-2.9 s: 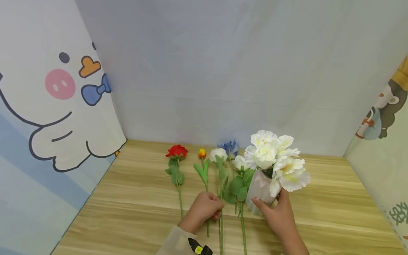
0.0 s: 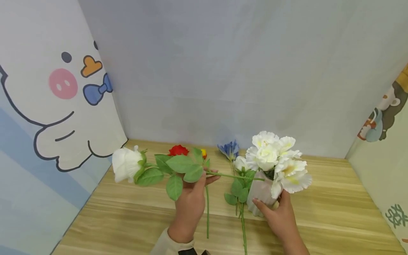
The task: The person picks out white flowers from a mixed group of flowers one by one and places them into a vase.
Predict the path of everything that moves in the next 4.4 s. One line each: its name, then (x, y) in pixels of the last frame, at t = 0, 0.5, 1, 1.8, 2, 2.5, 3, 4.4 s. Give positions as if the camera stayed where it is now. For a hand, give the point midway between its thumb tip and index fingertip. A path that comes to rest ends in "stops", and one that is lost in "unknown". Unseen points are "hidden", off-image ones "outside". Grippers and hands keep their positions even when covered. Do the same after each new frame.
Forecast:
white rose with leafy stem: (175, 169) (177, 166) (194, 160) (225, 150) (229, 152) (232, 157) (244, 161) (249, 150)
left hand: (205, 163) (208, 161) (229, 163) (247, 162) (250, 162) (252, 168) (258, 167) (255, 162)

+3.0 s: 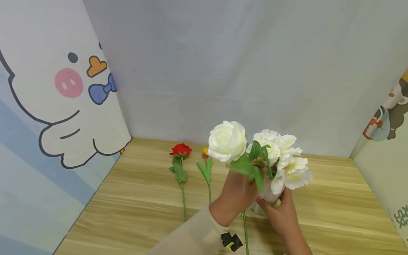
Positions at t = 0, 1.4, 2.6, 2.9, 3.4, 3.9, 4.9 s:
white rose with leafy stem: (245, 159) (250, 148) (260, 154) (267, 159) (255, 153) (261, 141) (260, 148)
left hand: (259, 164) (256, 159) (257, 146) (260, 153) (252, 152) (255, 149) (239, 204)

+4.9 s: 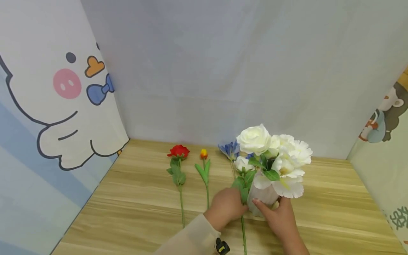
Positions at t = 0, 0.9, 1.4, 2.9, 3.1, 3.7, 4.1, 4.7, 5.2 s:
white rose with leafy stem: (242, 186) (242, 186) (242, 188) (243, 187) (243, 187) (236, 178) (232, 168) (223, 159) (206, 154)
left hand: (237, 205) (233, 211) (233, 209) (235, 206) (237, 205) (233, 196) (233, 189) (230, 177) (226, 169)

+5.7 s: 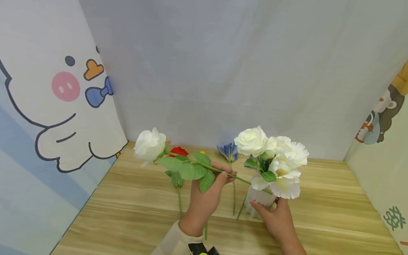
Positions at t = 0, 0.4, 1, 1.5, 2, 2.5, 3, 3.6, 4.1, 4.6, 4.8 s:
white rose with leafy stem: (192, 163) (186, 163) (188, 160) (185, 159) (185, 159) (190, 157) (212, 145) (221, 143) (224, 139) (223, 143) (225, 146)
left hand: (224, 167) (221, 165) (223, 164) (221, 161) (222, 160) (230, 158) (242, 158) (246, 157) (249, 164) stops

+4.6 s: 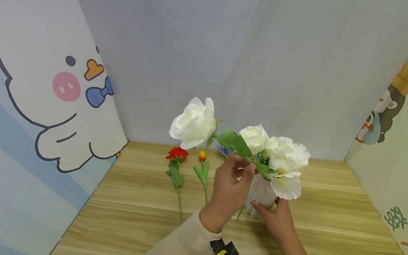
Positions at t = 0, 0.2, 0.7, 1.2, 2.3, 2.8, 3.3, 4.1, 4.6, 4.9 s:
white rose with leafy stem: (224, 143) (226, 146) (228, 157) (228, 160) (245, 165) (255, 155) (259, 163) (259, 162) (259, 166) (258, 167)
left hand: (249, 165) (250, 167) (251, 169) (251, 165) (253, 162) (255, 168) (256, 171) (255, 158) stops

